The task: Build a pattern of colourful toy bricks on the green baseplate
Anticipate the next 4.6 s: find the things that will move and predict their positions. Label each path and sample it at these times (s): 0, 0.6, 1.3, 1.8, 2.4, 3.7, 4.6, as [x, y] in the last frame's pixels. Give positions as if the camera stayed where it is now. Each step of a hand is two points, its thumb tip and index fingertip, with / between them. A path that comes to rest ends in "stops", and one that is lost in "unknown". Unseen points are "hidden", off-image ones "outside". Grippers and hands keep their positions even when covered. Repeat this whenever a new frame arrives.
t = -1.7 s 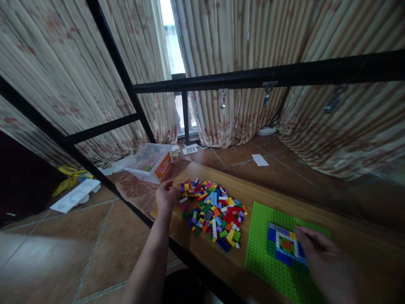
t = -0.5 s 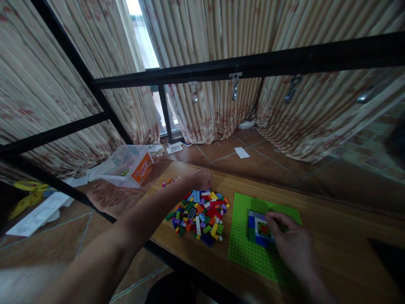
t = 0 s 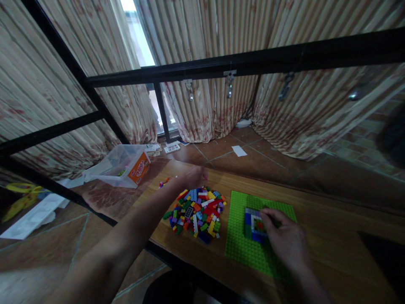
small pink brick: hidden [254, 210] [278, 207] [258, 215] [253, 215] stops
right hand: [262, 214]/[259, 214] [257, 217]/[252, 207] [279, 212]/[274, 208] [262, 218]/[257, 216] [258, 218]/[255, 217] stops

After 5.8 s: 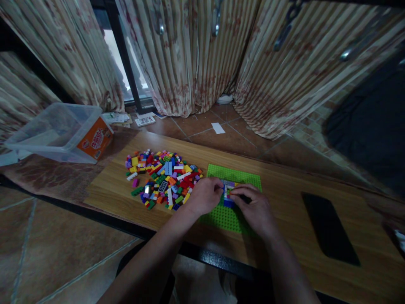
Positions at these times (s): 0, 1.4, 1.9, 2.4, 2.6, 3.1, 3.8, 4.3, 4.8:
left hand: [220, 190]/[226, 192] [220, 190]/[226, 191] [220, 192]/[225, 190] [226, 191]/[223, 188] [226, 191]/[222, 188] [226, 191]/[223, 190] [226, 194]/[223, 190] [226, 194]/[223, 191] [190, 172]/[197, 170]
right hand: [231, 195]/[230, 195] [232, 194]/[226, 192] [231, 193]/[227, 193] [238, 188]/[232, 188] [237, 188]/[231, 188] [242, 185]/[236, 184] [244, 184]/[240, 183] [239, 184]/[234, 183] [236, 182]/[231, 181]

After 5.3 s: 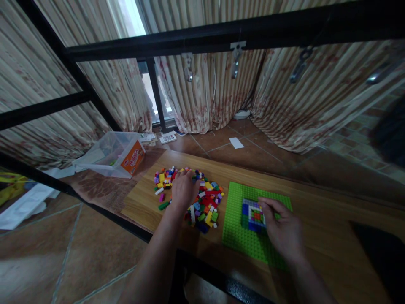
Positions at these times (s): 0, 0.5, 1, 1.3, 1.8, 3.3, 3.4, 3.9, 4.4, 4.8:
small pale toy brick: hidden hidden hidden hidden [192, 186] [257, 206] [253, 206] [252, 207] [252, 206] [255, 205]
left hand: [198, 180]/[195, 174] [201, 188]/[207, 184] [177, 183]/[183, 176] [187, 189]/[193, 185] [190, 191]/[195, 190] [245, 204]/[251, 197] [244, 204]/[250, 198] [244, 206]/[252, 201] stops
right hand: [263, 204]/[258, 201] [261, 204]/[257, 202] [261, 204]/[257, 201] [260, 204]/[257, 201] [260, 204]/[256, 202] [261, 207]/[256, 208] [259, 207]/[254, 208] [257, 207]/[252, 209] [256, 208]/[251, 208] [260, 207]/[256, 206]

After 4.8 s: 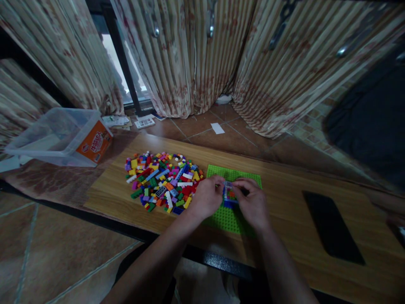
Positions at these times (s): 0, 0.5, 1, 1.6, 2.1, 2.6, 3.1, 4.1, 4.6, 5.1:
small bright pink brick: hidden hidden hidden hidden hidden hidden [199, 165] [233, 183] [232, 185] [243, 192]
left hand: [221, 188]/[227, 184] [221, 189]/[228, 184] [221, 189]/[228, 185] [211, 175]/[217, 171] [187, 161]/[190, 162] [186, 166]/[188, 162] [199, 168]/[201, 165] [234, 188]/[236, 183] [230, 188]/[232, 185] [197, 166]/[201, 165]
right hand: [234, 186]/[231, 186] [232, 186]/[230, 188] [232, 186]/[229, 188] [233, 186]/[232, 187] [235, 185]/[234, 186] [234, 186]/[232, 187] [239, 181]/[236, 181] [236, 184]/[233, 180] [234, 187]/[230, 182] [247, 195]/[243, 194]

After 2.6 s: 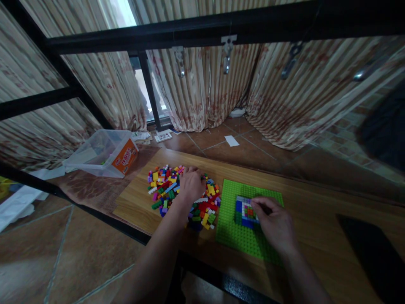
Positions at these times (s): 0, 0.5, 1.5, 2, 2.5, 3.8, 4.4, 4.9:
small bright pink brick: hidden [215, 180] [251, 200] [250, 202] [263, 211] [260, 210] [257, 212] [256, 212]
left hand: [202, 179]/[204, 175] [216, 183]/[217, 180] [253, 206]/[254, 200] [249, 205]/[251, 202] [214, 181]/[217, 179] [201, 178]/[204, 177] [203, 179]/[206, 179] [205, 180]/[209, 181]
right hand: [253, 202]/[251, 204] [257, 198]/[254, 197] [254, 202]/[252, 197] [253, 204]/[248, 199] [267, 214]/[263, 213] [264, 214]/[259, 214] [258, 214]/[257, 214] [257, 214]/[256, 215]

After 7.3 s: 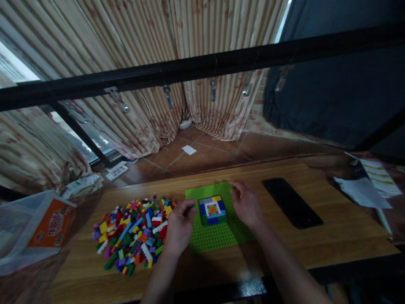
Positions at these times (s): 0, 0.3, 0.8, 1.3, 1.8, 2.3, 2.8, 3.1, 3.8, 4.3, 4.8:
small light blue brick: hidden hidden hidden hidden hidden [138, 246] [144, 225] [174, 217] [218, 191] [211, 196] [215, 194]
left hand: [194, 209]/[197, 203] [195, 207]/[197, 205] [189, 208]/[192, 206] [171, 217]/[175, 215] [134, 230]/[136, 230] [136, 256]/[136, 249] [145, 228]/[151, 220] [177, 217]/[180, 210] [192, 209]/[193, 208] [196, 209]/[198, 206] [197, 210]/[199, 205]
right hand: [233, 190]/[227, 184] [223, 191]/[216, 189] [206, 206]/[202, 204] [203, 209]/[201, 205] [207, 206]/[205, 203] [204, 209]/[203, 206] [203, 210]/[198, 208] [195, 215]/[191, 211] [222, 195]/[219, 189] [215, 198]/[211, 193] [220, 196]/[217, 191]

